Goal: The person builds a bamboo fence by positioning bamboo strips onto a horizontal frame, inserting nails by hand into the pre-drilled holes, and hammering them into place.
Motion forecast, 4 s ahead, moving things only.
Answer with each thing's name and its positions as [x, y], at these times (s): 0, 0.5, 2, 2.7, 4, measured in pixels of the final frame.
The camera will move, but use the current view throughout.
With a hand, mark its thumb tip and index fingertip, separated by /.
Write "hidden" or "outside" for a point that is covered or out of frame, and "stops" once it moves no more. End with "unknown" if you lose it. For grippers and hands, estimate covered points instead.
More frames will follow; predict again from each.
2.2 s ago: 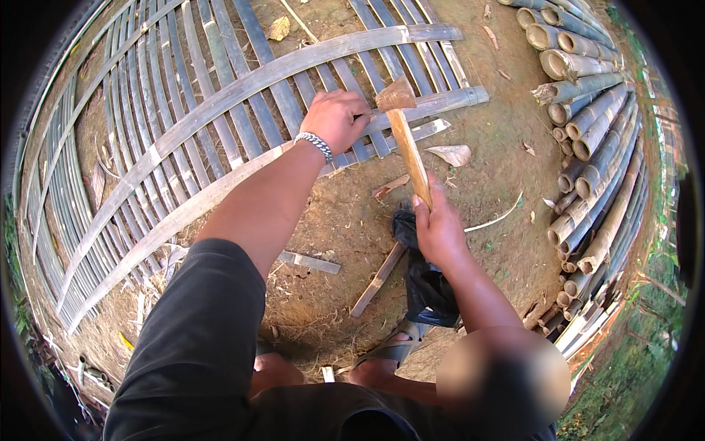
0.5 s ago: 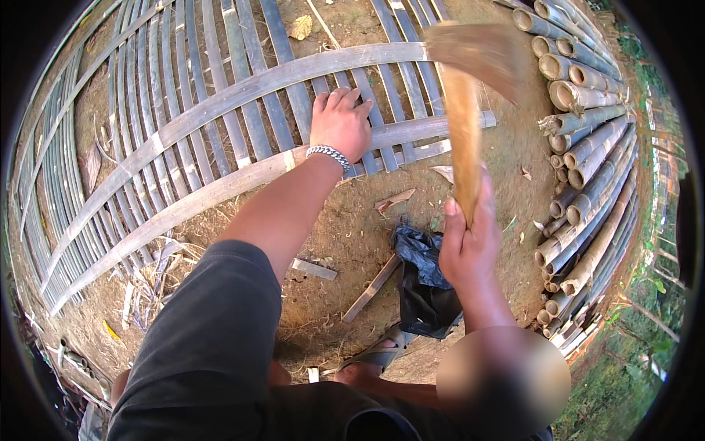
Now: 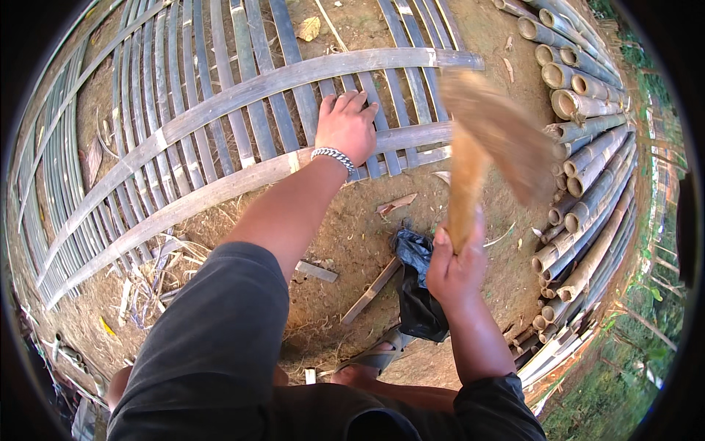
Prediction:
hatchet with wooden handle: [474, 160] [426, 157] [464, 187] [484, 211] [484, 211]
small metal nail: hidden hidden hidden [452, 292] [448, 265]
left hand: [365, 122]/[372, 106] [366, 121]/[373, 105] [360, 118]/[366, 98] [356, 116]/[358, 90] [392, 130]/[401, 116]
right hand: [437, 229]/[465, 191] [425, 221]/[441, 183] [445, 234]/[450, 234] [441, 285]/[442, 280] [444, 269]/[447, 262]

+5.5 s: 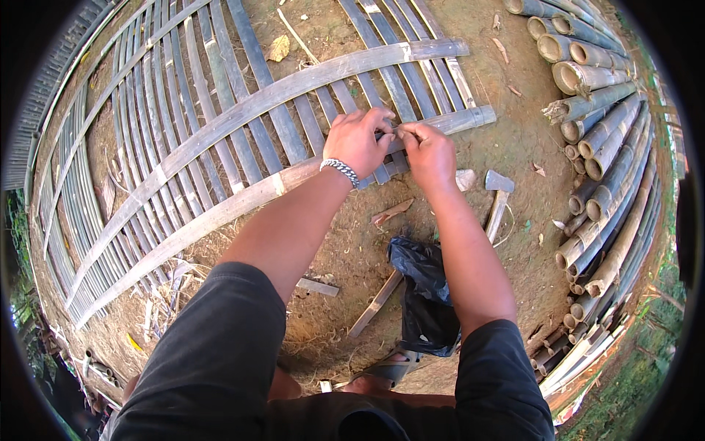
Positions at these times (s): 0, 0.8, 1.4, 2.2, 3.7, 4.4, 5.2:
hatchet with wooden handle: [499, 204] [499, 204] [494, 210] [484, 178] [429, 157] [418, 121] [443, 146]
left hand: [389, 137]/[389, 116] [385, 126]/[378, 125] [389, 133]/[383, 130] [391, 135]/[387, 134] [366, 126]/[369, 104] [367, 127]/[369, 107] [372, 128]/[376, 111]
right hand: [404, 134]/[402, 127] [480, 223]/[481, 217] [475, 240]/[484, 233] [470, 232]/[483, 204] [447, 221]/[456, 178] [448, 202]/[444, 149] [450, 215]/[458, 173]

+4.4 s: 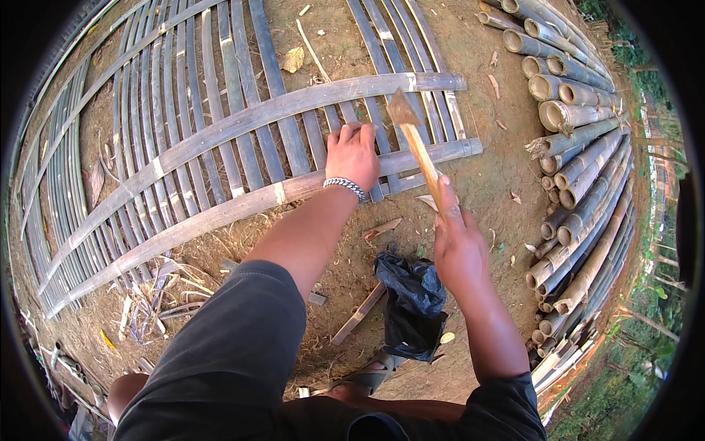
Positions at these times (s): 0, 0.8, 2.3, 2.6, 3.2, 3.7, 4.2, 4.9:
hatchet with wooden handle: [419, 149] [434, 174] [464, 211] [498, 202] [423, 188] [503, 227] [499, 260] [499, 260]
bamboo slat fence panel: [198, 105] [198, 105] [198, 105] [198, 105] [198, 105] [198, 105] [198, 105] [173, 105]
left hand: [367, 147]/[371, 129] [371, 148]/[376, 133] [371, 146]/[377, 127] [371, 146]/[378, 126] [370, 143]/[376, 121] [361, 142]/[371, 122] [238, 221]/[218, 230] [215, 195]/[228, 204]
right hand: [438, 224]/[442, 178] [438, 235]/[451, 199] [423, 238]/[450, 209] [435, 240]/[472, 218] [416, 237]/[436, 202] [479, 256]/[496, 228] [471, 266]/[490, 242] [426, 233]/[434, 211]

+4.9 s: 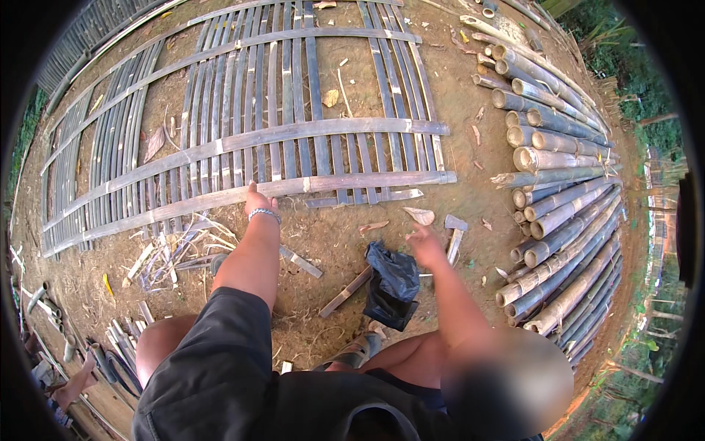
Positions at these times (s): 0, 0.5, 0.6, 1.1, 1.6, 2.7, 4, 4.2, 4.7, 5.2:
hatchet with wooden handle: [455, 241] [455, 241] [455, 241] [455, 241] [455, 241] [456, 240] [348, 193] [338, 202] [344, 189] [390, 202]
bamboo slat fence panel: [245, 105] [215, 103] [249, 114] [233, 132] [250, 146] [245, 153] stops
left hand: [251, 181]/[256, 193] [222, 176]/[225, 181] [257, 184]/[260, 191] [233, 217]/[242, 221] [238, 238]/[249, 247] [293, 187]/[277, 171] [302, 159]/[289, 143] [309, 161]/[296, 144] stops
right hand: [405, 239]/[414, 225] [383, 214]/[386, 209] [411, 214]/[409, 213] [407, 206]/[398, 213] [404, 231]/[396, 236] [437, 261]/[451, 257] [357, 238]/[369, 227] [359, 239]/[369, 231] [362, 233]/[371, 229] [362, 231]/[371, 227]

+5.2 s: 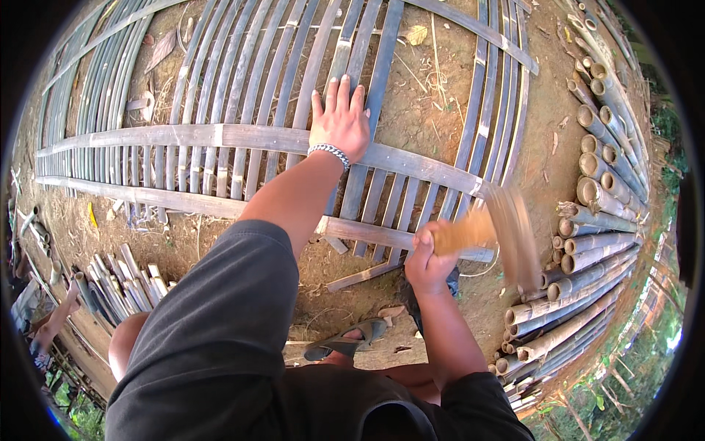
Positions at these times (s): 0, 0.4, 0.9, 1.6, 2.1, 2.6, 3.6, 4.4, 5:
hatchet with wooden handle: [479, 232] [460, 235] [410, 200] [415, 201] [428, 205] [444, 210] [448, 221] [401, 194] [404, 199]
right hand: [413, 227]/[422, 222] [408, 233]/[418, 229] [410, 238]/[420, 239] [407, 233]/[420, 236] [417, 240]/[427, 245] [420, 241]/[423, 246] [433, 242]/[436, 249] [395, 229]/[407, 238] [398, 231]/[410, 237]

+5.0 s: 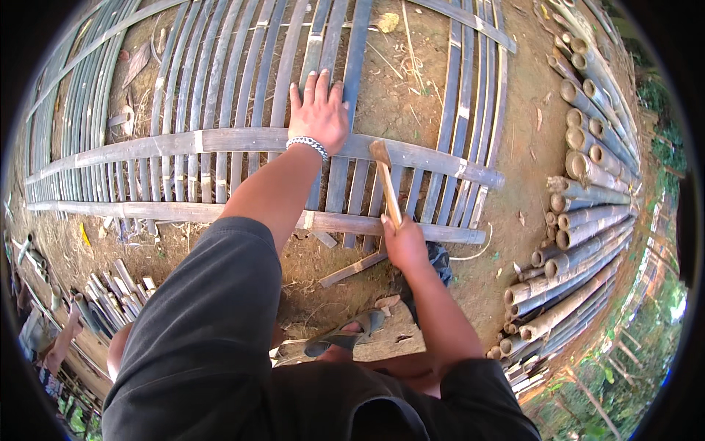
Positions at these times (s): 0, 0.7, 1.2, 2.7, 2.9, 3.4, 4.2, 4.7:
hatchet with wooden handle: [387, 183] [493, 269] [483, 272] stops
bamboo slat fence panel: [256, 88] [249, 75] [245, 77] [227, 66] [225, 71] [32, 159] hidden hidden
left hand: [343, 105]/[336, 83] [258, 190]/[225, 204] [263, 194]/[261, 205] [211, 241]/[225, 236] [204, 239]/[214, 245] [162, 360]/[163, 361] unknown
right hand: [384, 216]/[397, 221] [474, 278]/[484, 283] [417, 245]/[416, 247] [504, 282]/[483, 276] [499, 273]/[479, 269] [503, 379]/[477, 373] unknown

